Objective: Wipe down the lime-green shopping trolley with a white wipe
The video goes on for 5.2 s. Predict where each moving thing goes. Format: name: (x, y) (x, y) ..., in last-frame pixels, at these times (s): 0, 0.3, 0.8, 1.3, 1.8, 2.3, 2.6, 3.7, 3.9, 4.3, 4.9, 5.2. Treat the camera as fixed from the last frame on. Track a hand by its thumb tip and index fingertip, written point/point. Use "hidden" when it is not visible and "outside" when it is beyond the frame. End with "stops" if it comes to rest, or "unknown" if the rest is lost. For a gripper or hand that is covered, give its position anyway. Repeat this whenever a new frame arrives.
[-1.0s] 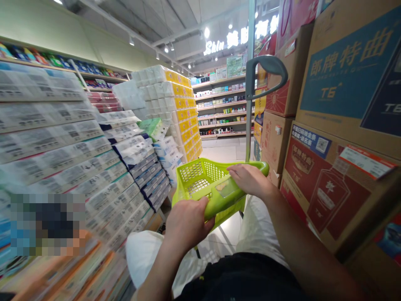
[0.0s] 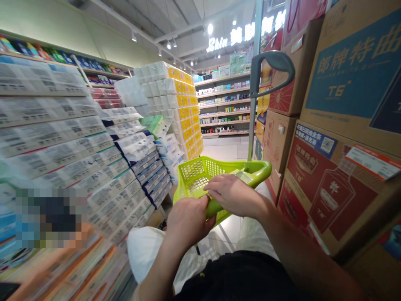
white wipe: (222, 186) (221, 189) (235, 181) (232, 181) (232, 182) (229, 185) (236, 181) (235, 181) (233, 180) (229, 179) (219, 189) (224, 189)
right hand: (209, 194)/(205, 196) (222, 189)/(213, 187) (232, 183)/(223, 178) (230, 183)/(223, 179) (232, 184)/(223, 179) (231, 185)/(223, 181) (235, 181)/(226, 178) (233, 180)/(224, 178) (229, 179)/(223, 178) (224, 177)/(218, 181) (217, 185)/(210, 186) (221, 188)/(212, 186)

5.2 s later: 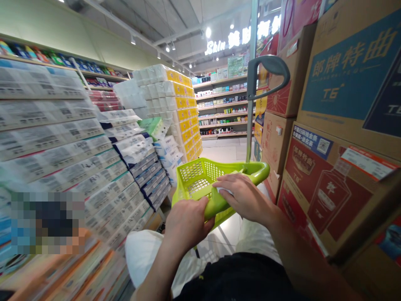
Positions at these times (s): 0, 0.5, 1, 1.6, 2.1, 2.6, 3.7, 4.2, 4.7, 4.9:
white wipe: (222, 191) (229, 188) (244, 180) (244, 180) (245, 180) (254, 173) stops
right hand: (219, 190)/(211, 188) (227, 187)/(219, 184) (238, 177)/(231, 177) (241, 175)/(234, 175) (242, 174)/(235, 174) (250, 169)/(244, 170) stops

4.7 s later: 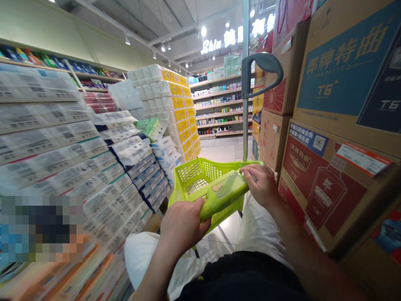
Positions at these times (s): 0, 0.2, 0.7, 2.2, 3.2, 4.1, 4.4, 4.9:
lime-green shopping trolley: (209, 186) (208, 187) (208, 187) (193, 180) (189, 182) (187, 182) stops
white wipe: (248, 175) (251, 174) (253, 170) (220, 183) (210, 203) (210, 205) (219, 192) (211, 206)
left hand: (205, 216)/(201, 212) (205, 216)/(200, 214) (204, 216)/(200, 215) (211, 199)/(206, 184) (208, 202)/(207, 188) (206, 203)/(204, 190) (212, 204)/(205, 192) (210, 206)/(205, 202)
right hand: (246, 170)/(239, 172) (248, 169)/(242, 171) (248, 167)/(242, 170) (214, 183)/(210, 184) (210, 199)/(202, 197) (207, 201)/(198, 200) (214, 190)/(206, 190) (208, 199)/(199, 199)

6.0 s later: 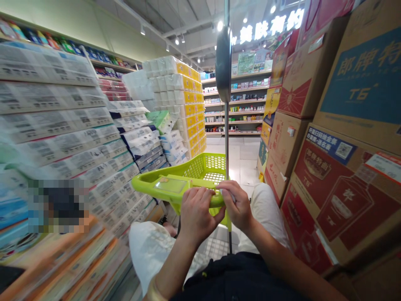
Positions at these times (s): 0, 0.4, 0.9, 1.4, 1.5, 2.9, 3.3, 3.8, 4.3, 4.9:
white wipe: (229, 195) (228, 198) (229, 191) (229, 191) (222, 207) (230, 196) (227, 195) (215, 188) (200, 192) (196, 198)
left hand: (221, 204)/(215, 198) (220, 204)/(214, 199) (222, 204)/(215, 198) (221, 204)/(214, 198) (217, 202)/(214, 202) (217, 207)/(210, 202) (208, 205)/(203, 205) (186, 202)/(183, 215) (200, 200)/(198, 195) (194, 193)/(189, 201)
right hand: (223, 192)/(215, 191) (222, 193)/(213, 192) (225, 189)/(216, 189) (224, 190)/(216, 189) (217, 203)/(207, 202) (229, 197)/(225, 188) (226, 196)/(225, 188) (211, 182)/(206, 188) (201, 188)/(197, 185) (190, 195)/(189, 190)

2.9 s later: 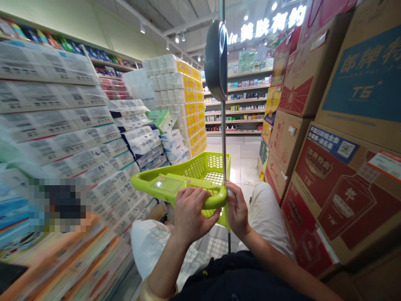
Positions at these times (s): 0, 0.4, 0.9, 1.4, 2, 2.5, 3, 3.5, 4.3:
white wipe: (231, 195) (228, 195) (215, 187) (200, 191) (197, 197) (197, 198) (200, 195) (210, 195) (213, 187)
left hand: (218, 206)/(211, 201) (209, 204)/(204, 204) (186, 201)/(184, 214) (200, 199)/(199, 194) (194, 192)/(190, 200) (196, 193)/(190, 200) (194, 201)/(191, 197) (193, 201)/(191, 192) (192, 198)/(188, 197)
right hand: (230, 196)/(226, 187) (226, 195)/(225, 187) (212, 181)/(206, 187) (201, 187)/(197, 184) (191, 194)/(190, 189) (191, 197)/(188, 194) (194, 198)/(189, 189) (209, 199)/(200, 187) (212, 190)/(204, 184)

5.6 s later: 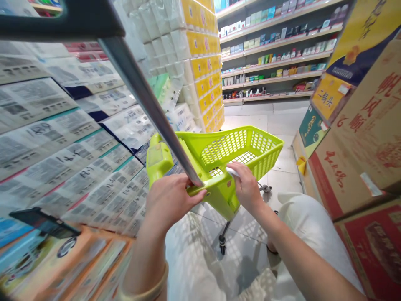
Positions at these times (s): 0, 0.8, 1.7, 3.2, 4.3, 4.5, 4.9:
white wipe: (232, 172) (239, 177) (247, 177) (222, 184) (215, 189) (226, 178) (228, 175)
right hand: (231, 176)/(220, 169) (237, 187)/(231, 178) (246, 184)/(239, 176) (229, 185)/(218, 175) (225, 190)/(213, 177) (228, 186)/(216, 174) (231, 183)/(219, 172)

